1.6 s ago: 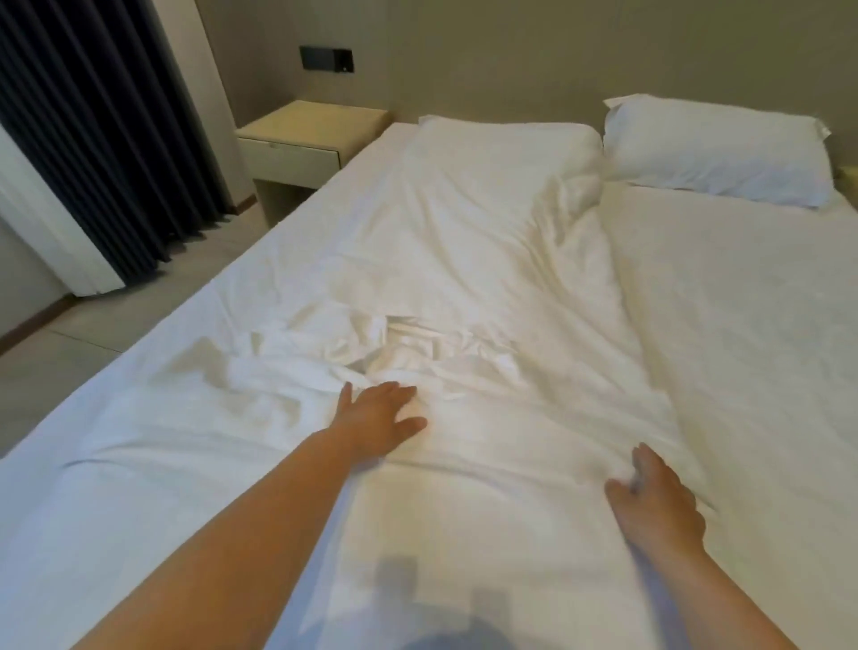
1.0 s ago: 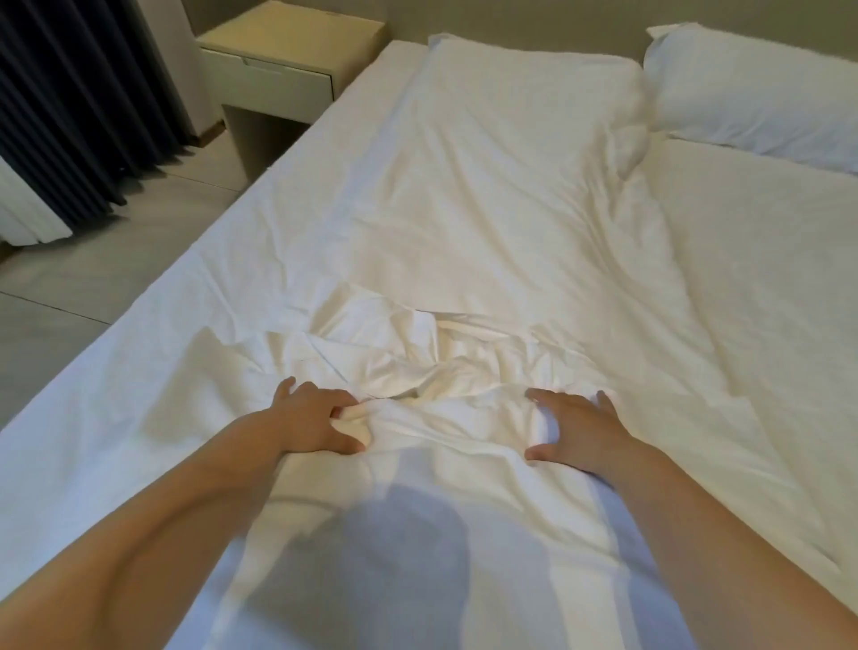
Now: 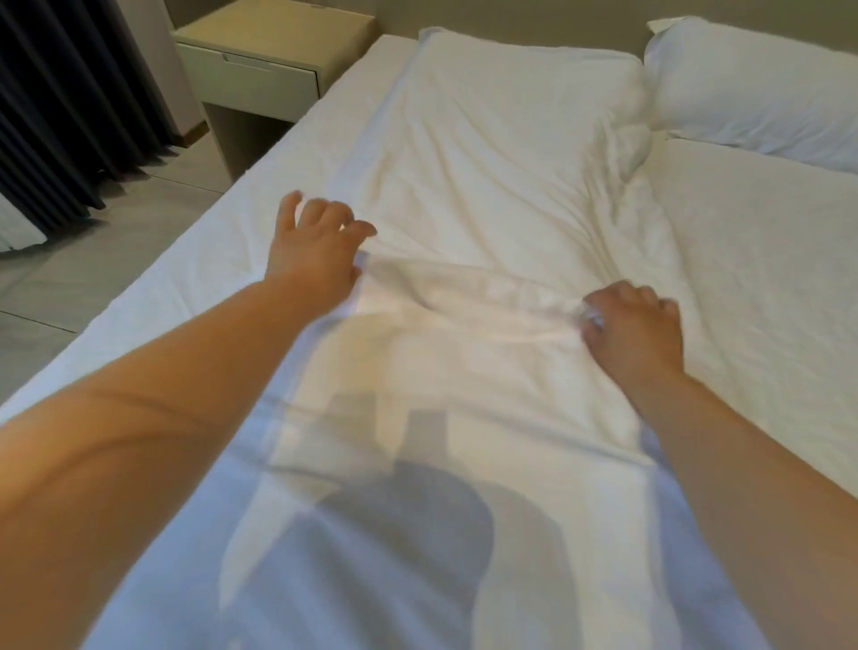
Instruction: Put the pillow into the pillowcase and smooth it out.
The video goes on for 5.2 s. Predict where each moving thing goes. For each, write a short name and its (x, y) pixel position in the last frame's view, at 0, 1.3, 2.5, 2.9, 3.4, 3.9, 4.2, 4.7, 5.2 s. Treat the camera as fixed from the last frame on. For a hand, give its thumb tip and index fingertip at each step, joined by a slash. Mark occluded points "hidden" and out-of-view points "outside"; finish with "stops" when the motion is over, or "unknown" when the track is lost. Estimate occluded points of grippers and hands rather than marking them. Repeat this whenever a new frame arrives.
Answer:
white duvet: (463, 335) (465, 361) (511, 385) (649, 414) (697, 384) (692, 465) (768, 540) (653, 643) outside
left hand: (371, 255)/(368, 225) (352, 328)/(338, 334) (454, 439)/(439, 403) outside/(815, 510) (844, 395)/(793, 353) (768, 595)/(749, 522) outside outside outside
right hand: (585, 317)/(590, 304) (638, 411)/(655, 426) (754, 582)/(761, 594) outside outside outside outside outside outside

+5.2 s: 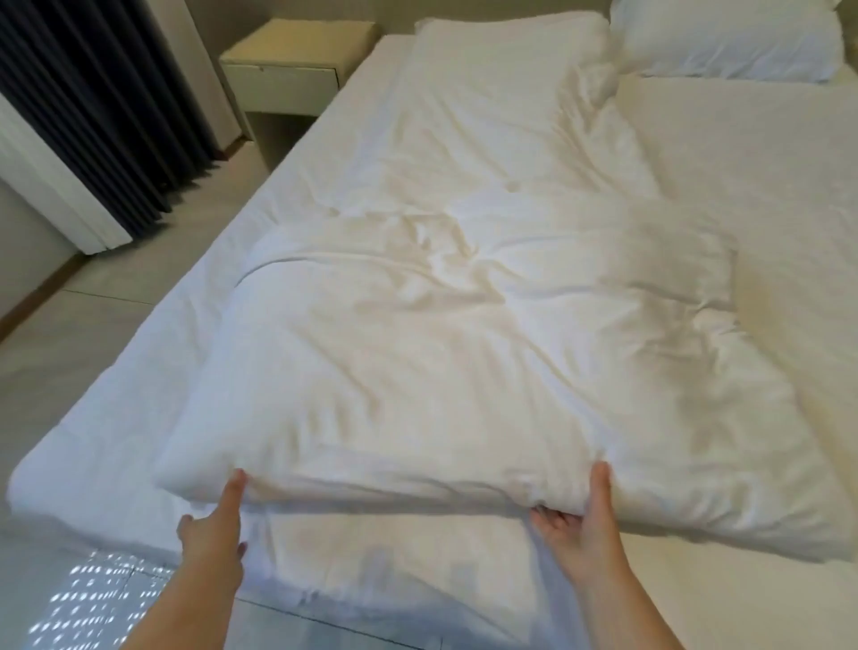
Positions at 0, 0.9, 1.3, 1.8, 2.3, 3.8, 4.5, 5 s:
white duvet: (489, 302) (442, 296) (426, 315) (393, 419) (387, 370) (695, 362) stops
left hand: (248, 472)/(218, 503) (223, 411)/(227, 402) (175, 455)/(178, 446) (107, 629)/(104, 593) (118, 412)/(158, 437) (19, 304)/(3, 297) (149, 160)/(151, 160) (223, 64)/(217, 54)
right hand: (588, 443)/(558, 462) (589, 442)/(598, 454) (618, 503)/(618, 505) outside (349, 601)/(442, 538) (182, 358)/(226, 329) (234, 194)/(269, 187) (282, 69)/(299, 76)

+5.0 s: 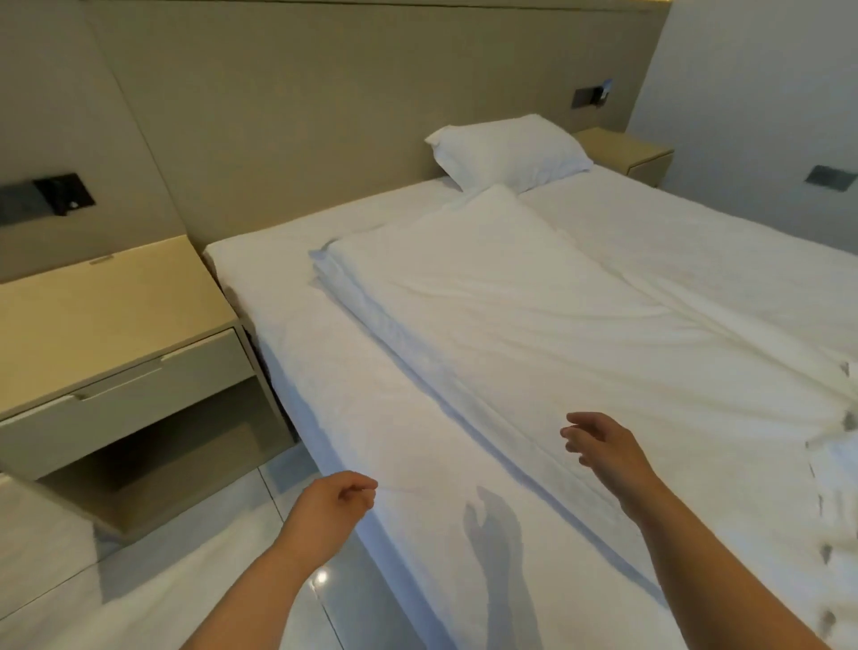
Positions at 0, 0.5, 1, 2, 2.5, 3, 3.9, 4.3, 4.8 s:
white duvet: (603, 362) (603, 362) (603, 362) (565, 302) (672, 427) (674, 425) (689, 444) (704, 425) (703, 405)
left hand: (365, 487)/(380, 487) (290, 326)/(294, 322) (319, 247)/(305, 255) (473, 207)/(474, 200) (608, 481)/(621, 470) (648, 358)/(643, 369) (665, 351)/(660, 350) (665, 364)/(675, 341) (664, 365)/(676, 344)
right hand: (565, 432)/(562, 419) (417, 316)/(423, 316) (375, 264)/(401, 253) (516, 217)/(516, 243) (646, 394)/(684, 416) (650, 404)/(651, 394) (790, 321)/(783, 361) (811, 307)/(790, 328) (751, 310)/(763, 290)

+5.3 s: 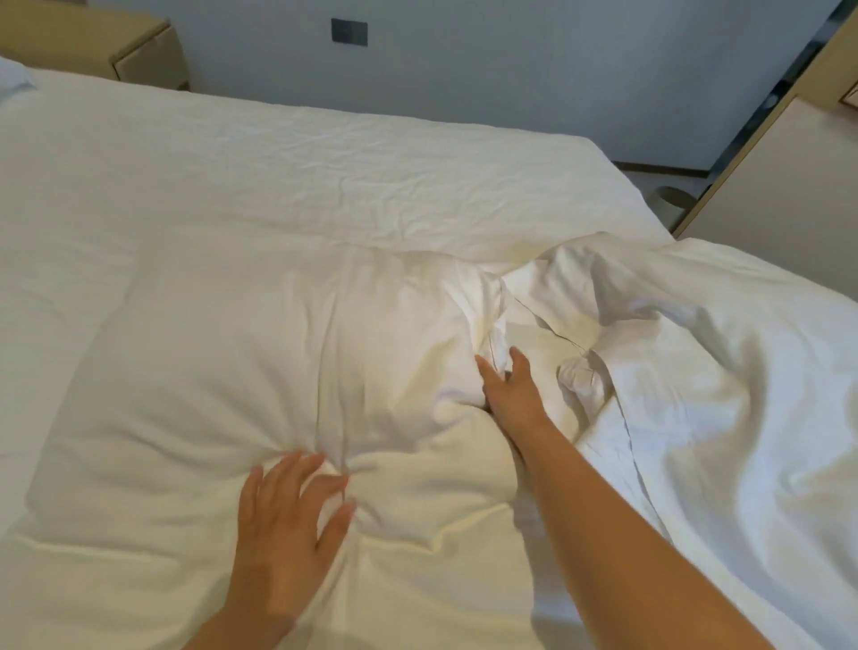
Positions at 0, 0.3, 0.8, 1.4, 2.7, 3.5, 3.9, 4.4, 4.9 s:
white duvet: (442, 436) (480, 448) (472, 510) (472, 510) (639, 465) (726, 464) (632, 523) (347, 607) (376, 516)
left hand: (352, 478)/(350, 464) (478, 453)/(445, 421) outside outside outside outside unknown
right hand: (474, 356)/(509, 342) (495, 541)/(535, 479) outside outside outside outside unknown

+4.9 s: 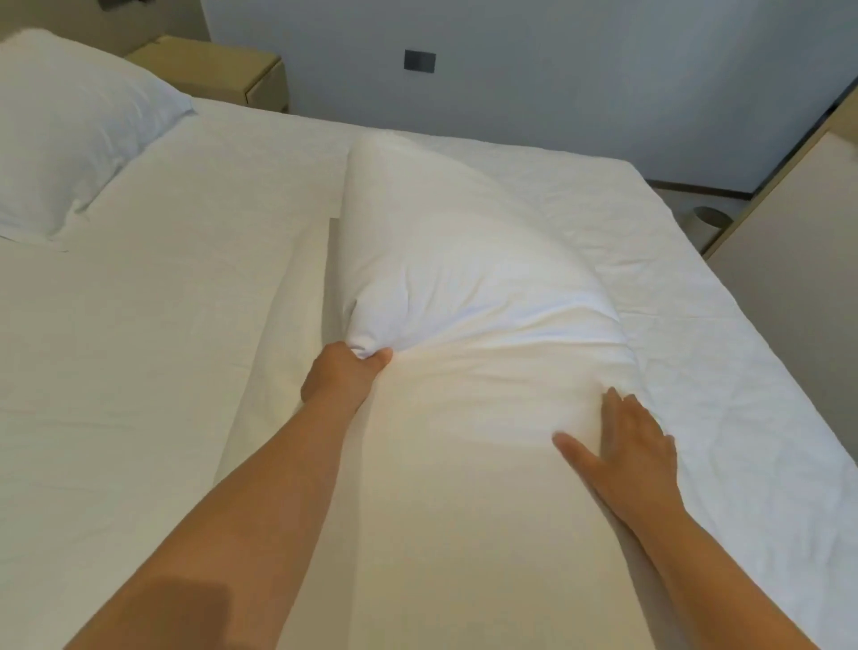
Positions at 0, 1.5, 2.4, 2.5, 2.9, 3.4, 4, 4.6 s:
white duvet: (469, 395) (375, 398) (408, 499) (405, 507) (363, 509) outside (381, 521) (411, 402)
left hand: (387, 345)/(356, 355) (299, 407)/(261, 362) outside outside outside outside (304, 476)/(274, 411) (288, 364)/(226, 328)
right hand: (545, 421)/(592, 392) (630, 432)/(652, 404) outside/(621, 638) outside/(621, 628) (605, 646)/(606, 641) outside (515, 551)/(550, 490) (537, 434)/(594, 415)

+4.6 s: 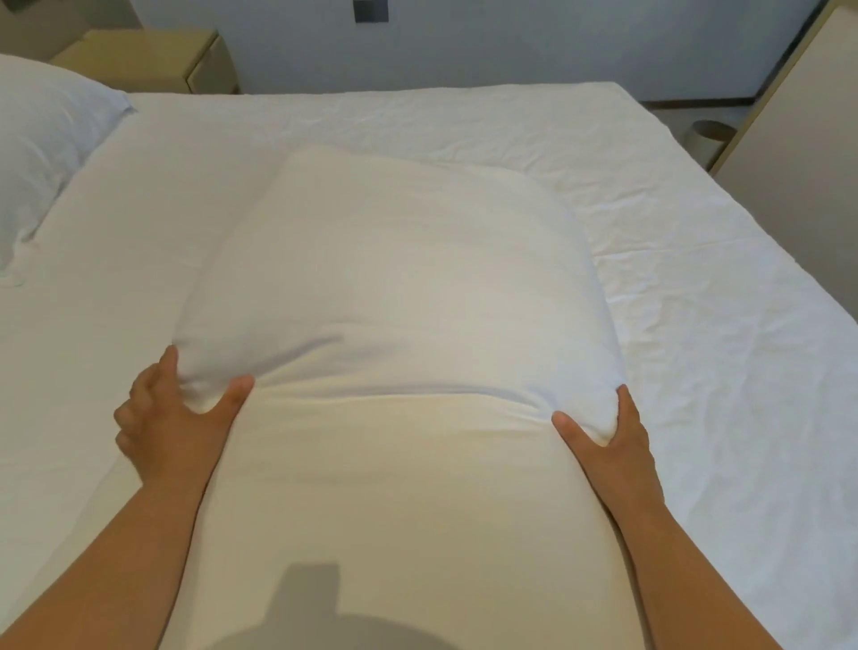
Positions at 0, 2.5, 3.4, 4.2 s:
white duvet: (402, 395) hidden outside outside

